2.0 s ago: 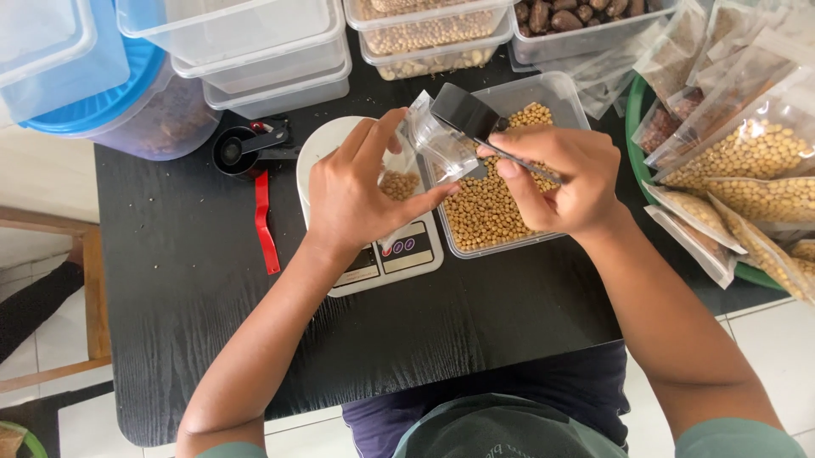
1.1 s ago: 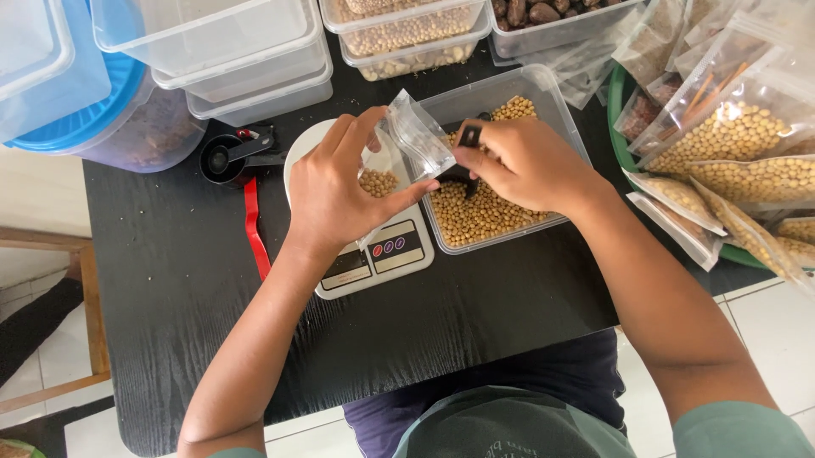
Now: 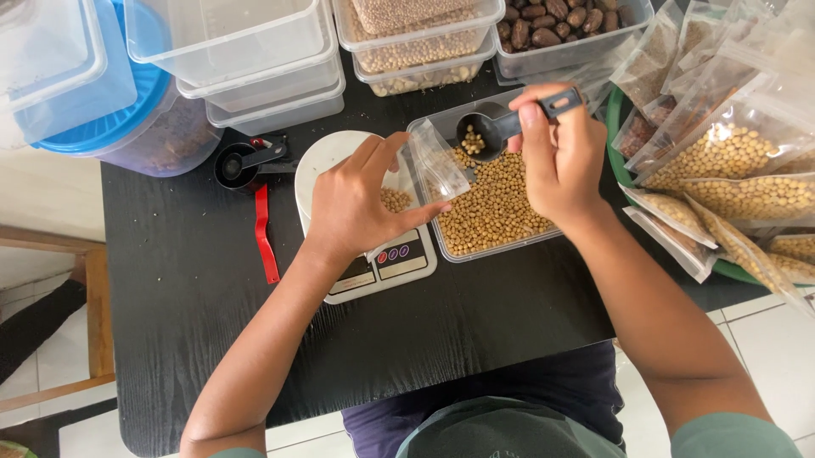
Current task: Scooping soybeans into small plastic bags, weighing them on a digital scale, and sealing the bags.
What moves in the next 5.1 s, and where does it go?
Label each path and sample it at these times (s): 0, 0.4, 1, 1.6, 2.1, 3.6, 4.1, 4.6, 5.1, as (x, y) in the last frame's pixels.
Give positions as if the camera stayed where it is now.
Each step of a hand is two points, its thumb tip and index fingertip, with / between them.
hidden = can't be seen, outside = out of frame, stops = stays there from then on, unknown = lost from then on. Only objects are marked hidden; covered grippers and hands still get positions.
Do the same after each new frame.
black measuring scoop: (502, 127) (470, 145) (517, 135) (461, 153) stops
small clear zip bag: (419, 176) (411, 167) (405, 167) (399, 238) (352, 171) (327, 168) (332, 176) stops
left hand: (452, 209)/(410, 139) (447, 204)/(397, 129) (432, 208)/(402, 122) (384, 278)/(451, 206) (323, 228)/(312, 165) (346, 230)/(323, 206) (351, 243)/(325, 209) (329, 212)/(320, 198) (344, 219)/(341, 205)
right hand: (532, 112)/(521, 109) (495, 168)/(493, 154) (530, 118)/(524, 123) (424, 234)/(421, 218) (378, 170)/(386, 166) (373, 229)/(361, 208) (373, 240)/(365, 210) (375, 183)/(388, 186) (370, 191)/(381, 197)

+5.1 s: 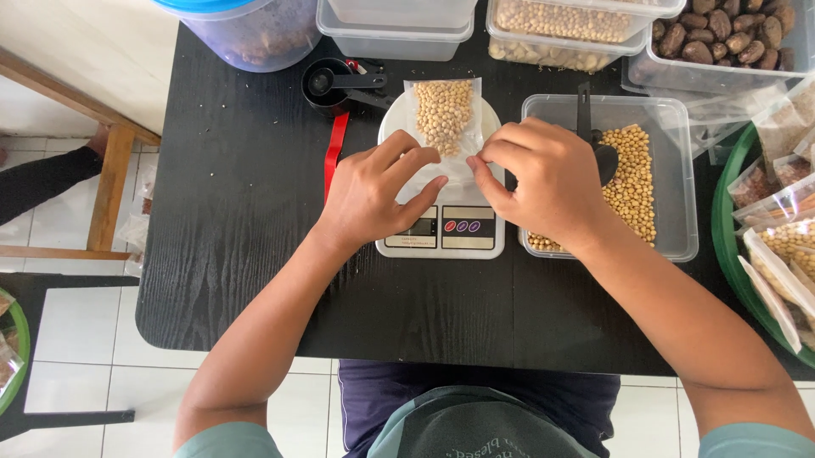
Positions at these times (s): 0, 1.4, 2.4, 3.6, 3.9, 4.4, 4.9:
small clear zip bag: (444, 125) (446, 126) (609, 129) (560, 127) (557, 126) (573, 166) outside
left hand: (437, 176)/(442, 161) (435, 180)/(432, 173) (619, 85)/(597, 90) (599, 116)/(581, 114) (585, 111)/(555, 117) (606, 154)/(586, 159) outside
right hand: (478, 155)/(485, 165) (472, 192)/(476, 166) (611, 111)/(615, 105) (581, 113)/(588, 115) (603, 114)/(581, 114) (634, 156)/(609, 131) outside

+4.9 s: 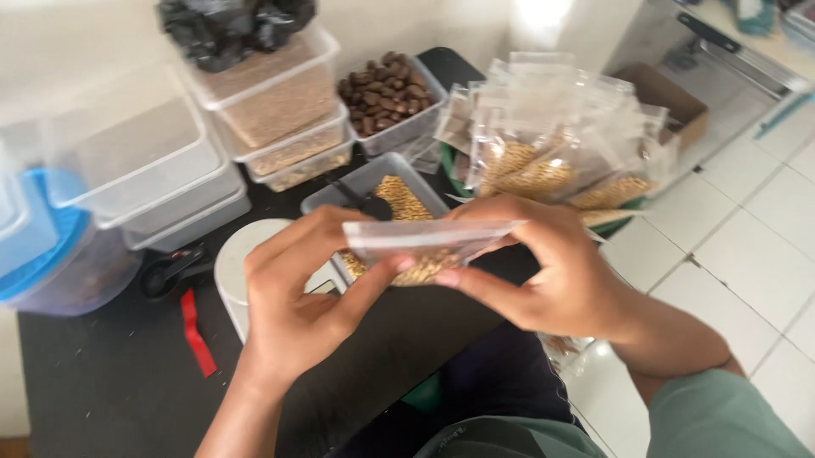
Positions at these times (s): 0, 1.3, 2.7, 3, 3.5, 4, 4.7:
small clear zip bag: (418, 251) (567, 223) (544, 216) stops
left hand: (405, 255)/(389, 243) (559, 205)/(566, 170) (522, 238)/(530, 171) (529, 246)/(538, 188) (457, 139)/(450, 121) (439, 109)/(432, 79) (441, 125)/(432, 95)
right hand: (443, 285)/(448, 221) (576, 239)/(583, 177) (560, 238)/(573, 167) (574, 248)/(606, 157) (545, 126)/(533, 109) (460, 59)/(468, 72) (445, 113)/(450, 113)

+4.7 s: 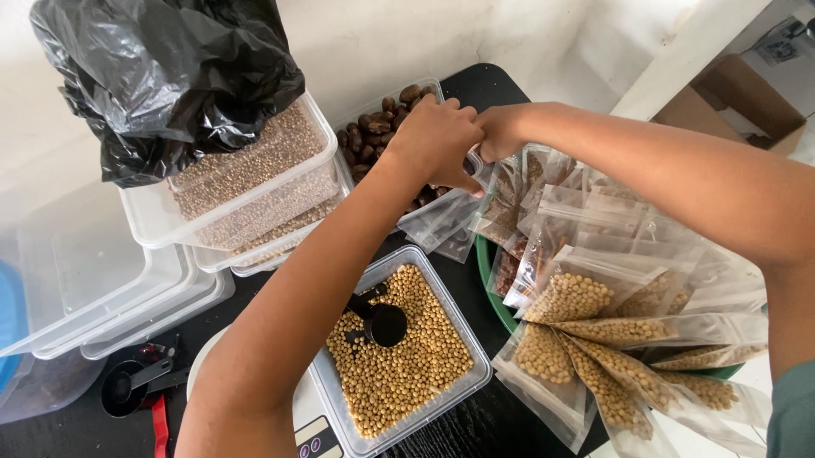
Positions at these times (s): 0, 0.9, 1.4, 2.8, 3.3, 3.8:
small clear zip bag: hidden (472, 114) (381, 116) outside outside outside
left hand: (479, 191)/(470, 146) (484, 198)/(475, 153) (432, 266)/(410, 195) outside outside/(82, 450) outside
right hand: (483, 153)/(489, 150) (500, 89)/(505, 102) (489, 100)/(493, 117) outside outside outside

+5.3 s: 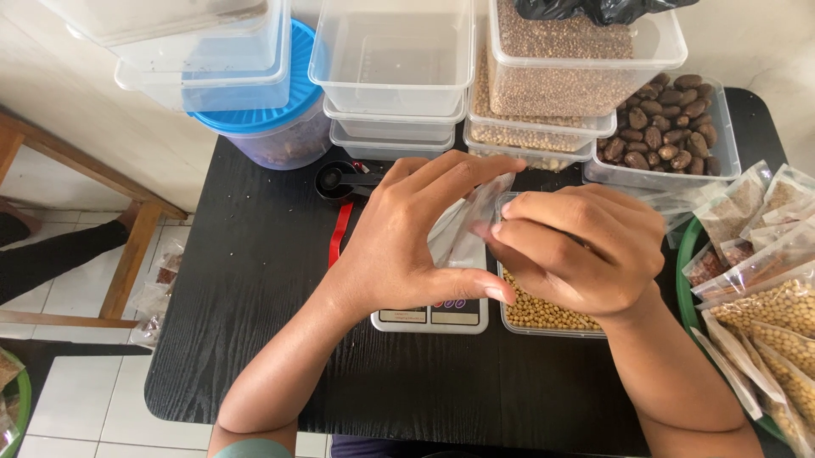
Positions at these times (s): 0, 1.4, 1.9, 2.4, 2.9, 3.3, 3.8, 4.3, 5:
black measuring scoop: (550, 253) (550, 253) (550, 253) (550, 253) (550, 253) (550, 253) (548, 232) (558, 233) (557, 271)
small clear zip bag: (471, 219) (457, 214) (450, 214) (463, 245) (459, 231) (454, 209) (499, 263) (512, 289) (515, 292)
left hand: (513, 305)/(521, 168) (510, 286)/(492, 168) (505, 300)/(488, 168) (510, 334)/(506, 189) (488, 296)/(500, 194) (482, 261)/(478, 171) (509, 310)/(511, 234) (517, 341)/(527, 263) (521, 339)/(531, 269)
right hand: (489, 244)/(498, 227) (474, 226)/(488, 229) (464, 235)/(461, 212) (464, 281)/(484, 255) (472, 274)/(465, 245) (526, 197)/(481, 211) (541, 189)/(543, 181) (555, 241)/(563, 230) (552, 272)/(574, 286)

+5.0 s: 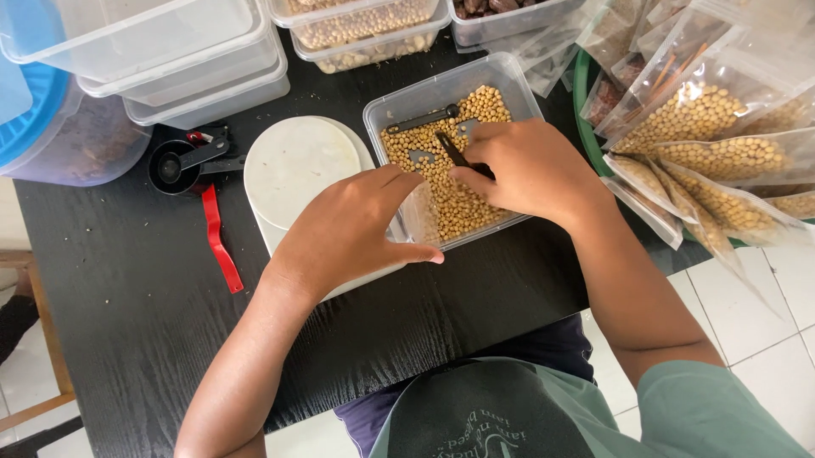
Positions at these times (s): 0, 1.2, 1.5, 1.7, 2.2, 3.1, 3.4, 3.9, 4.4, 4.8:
black measuring scoop: (469, 163) (475, 129) (475, 131) (473, 134) (476, 141) (475, 145) (464, 139) (450, 136) (441, 162) (500, 100)
small clear zip bag: (416, 215) (426, 192) (428, 187) (429, 187) (431, 185) (431, 185) (424, 180) (415, 175) (414, 185) (402, 183)
left hand: (439, 261)/(425, 183) (470, 218)/(418, 150) (474, 211)/(417, 148) (475, 211)/(418, 150) (480, 210)/(421, 147) (478, 209)/(421, 144) (469, 202)/(416, 137) (466, 199)/(406, 125) (456, 192)/(408, 126) (456, 201)/(405, 112)
right hand: (454, 172)/(483, 176) (469, 103)/(487, 119) (466, 108)/(498, 126) (464, 115)/(507, 133) (471, 128)/(481, 130) (472, 150)/(479, 145) (462, 161)/(443, 123) (460, 177)/(434, 117) (459, 189)/(433, 141) (507, 130)/(487, 79)

